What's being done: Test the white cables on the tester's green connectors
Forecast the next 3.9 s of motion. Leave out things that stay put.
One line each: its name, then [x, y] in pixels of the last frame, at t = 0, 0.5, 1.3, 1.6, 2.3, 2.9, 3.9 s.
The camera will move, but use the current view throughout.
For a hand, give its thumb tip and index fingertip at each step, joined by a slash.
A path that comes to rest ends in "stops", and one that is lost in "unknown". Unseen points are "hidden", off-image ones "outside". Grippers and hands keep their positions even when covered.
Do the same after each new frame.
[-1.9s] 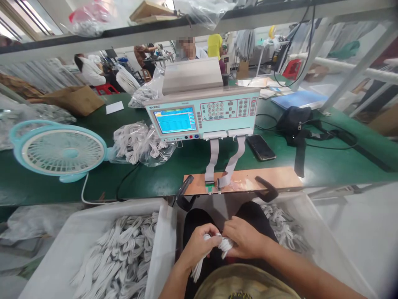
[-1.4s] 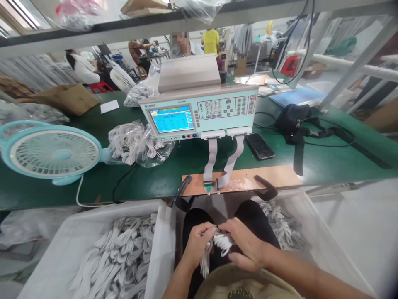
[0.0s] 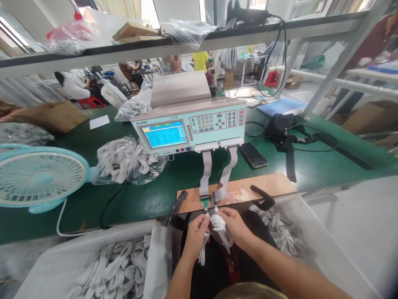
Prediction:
coiled white cable: [202, 252] [208, 248] hidden hidden [219, 266] [230, 255] hidden
left hand: [210, 217]/[212, 225] [208, 214]/[210, 222] [207, 211]/[210, 219] [207, 208]/[211, 216] [206, 223]/[212, 235] [230, 247]/[227, 239] [220, 295]/outside
right hand: [216, 212]/[217, 219] [215, 210]/[216, 217] [215, 211]/[213, 216] [214, 213]/[215, 216] [262, 237]/[261, 234] [237, 247]/[235, 250] outside

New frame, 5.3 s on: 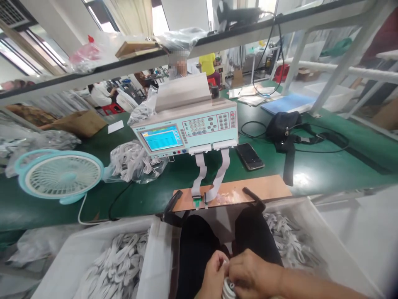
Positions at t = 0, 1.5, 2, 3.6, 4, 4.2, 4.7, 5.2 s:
coiled white cable: [228, 289] [204, 225] [203, 224] [202, 225] [203, 225] [201, 221] [263, 248] hidden
coiled white cable: hidden hidden hidden hidden [182, 252] [202, 241] [207, 254] [223, 265]
coiled white cable: hidden hidden hidden hidden [179, 259] [197, 246] [204, 264] hidden
left hand: [232, 260]/[227, 265] [198, 214]/[202, 220] [186, 216]/[193, 223] unknown
right hand: [238, 285]/[236, 287] [201, 210]/[203, 216] [201, 214]/[203, 213] [201, 212]/[202, 216] [203, 210]/[203, 217] [203, 210]/[205, 217] [255, 234]/[259, 238] [215, 249]/[220, 253]

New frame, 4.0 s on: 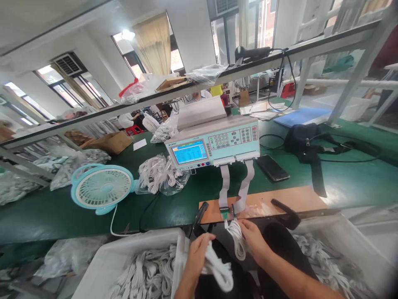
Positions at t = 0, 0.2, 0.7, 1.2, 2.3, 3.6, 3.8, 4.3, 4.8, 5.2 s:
coiled white cable: [237, 238] [234, 233] [307, 266] hidden hidden hidden hidden hidden hidden hidden
coiled white cable: [219, 266] [237, 256] [245, 271] [267, 282] outside [238, 240] [236, 239] [235, 235] stops
coiled white cable: [216, 273] [233, 261] [244, 281] hidden hidden [232, 257] [228, 258] [227, 254] hidden hidden
left hand: [207, 234]/[210, 239] [227, 218]/[230, 230] [231, 240]/[234, 242] [255, 262]/[253, 255] [249, 269]/[250, 285] [232, 228]/[234, 233] [230, 229]/[232, 240] [228, 228]/[229, 239] [228, 226]/[229, 236] [228, 227]/[231, 236]
right hand: [235, 221]/[235, 229] [235, 220]/[237, 229] [295, 250]/[301, 255] [256, 263]/[260, 270] outside [237, 224]/[240, 230] [236, 224]/[240, 231] [235, 221]/[237, 228] stops

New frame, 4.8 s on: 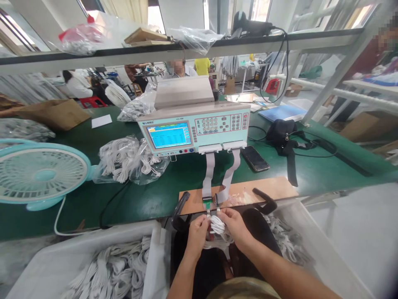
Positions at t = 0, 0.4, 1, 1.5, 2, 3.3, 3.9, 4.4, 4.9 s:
coiled white cable: [218, 225] [217, 225] [217, 224] [222, 233] hidden hidden hidden hidden hidden
coiled white cable: hidden hidden hidden hidden [242, 241] [224, 261] [224, 231] stops
left hand: [211, 216]/[211, 226] [210, 217]/[213, 226] [209, 212]/[212, 213] [214, 218]/[215, 221] [237, 261]/[243, 265] [220, 231]/[222, 243] [215, 220]/[216, 222] [213, 219]/[213, 224] [209, 216]/[211, 226]
right hand: [218, 211]/[220, 218] [218, 211]/[220, 219] [218, 213]/[217, 218] [218, 219]/[224, 227] [261, 251]/[249, 247] [233, 256]/[224, 260] [221, 214]/[221, 223] [219, 212]/[217, 219] [218, 210]/[217, 218]

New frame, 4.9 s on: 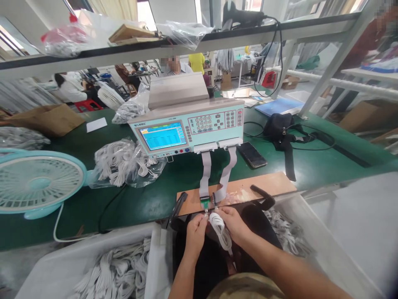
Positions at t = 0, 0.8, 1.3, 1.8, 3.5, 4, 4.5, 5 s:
coiled white cable: [220, 230] [216, 229] [216, 228] [214, 232] [217, 229] [216, 228] [268, 245] hidden
coiled white cable: hidden hidden hidden hidden outside [212, 257] [224, 247] [239, 227]
coiled white cable: hidden hidden hidden hidden outside [208, 263] [219, 284] [251, 289]
left hand: [207, 216]/[210, 225] [187, 229]/[192, 228] outside outside outside [208, 213]/[210, 223] [217, 235]/[217, 246] [253, 258]/[255, 258]
right hand: [215, 209]/[215, 218] [211, 214]/[212, 214] [213, 214]/[215, 216] [212, 215]/[212, 216] [214, 214]/[215, 219] [216, 211]/[217, 218] [258, 226]/[262, 235] [245, 229]/[239, 230]

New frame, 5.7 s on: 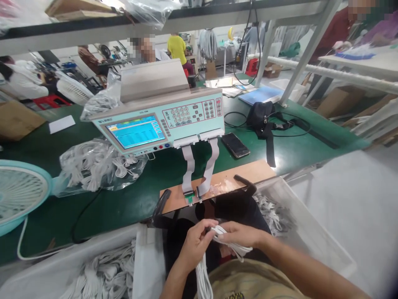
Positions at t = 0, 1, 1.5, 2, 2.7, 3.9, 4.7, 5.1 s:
coiled white cable: [231, 242] [201, 223] [199, 220] [199, 221] [199, 220] hidden hidden hidden
coiled white cable: [203, 278] [196, 258] [200, 249] [208, 245] [206, 241] [224, 262] [214, 243] [211, 239]
left hand: [213, 230]/[217, 228] [197, 214]/[199, 216] [193, 210]/[196, 215] [192, 209]/[196, 207] [192, 208]/[197, 214] [203, 229]/[209, 240] [212, 240]/[212, 236] [212, 241]/[207, 236]
right hand: [218, 237]/[219, 242] [201, 207]/[203, 213] [198, 205]/[202, 212] [197, 206]/[202, 212] [197, 206]/[201, 213] [243, 235]/[236, 238] [219, 241]/[218, 237] [219, 237]/[217, 241]

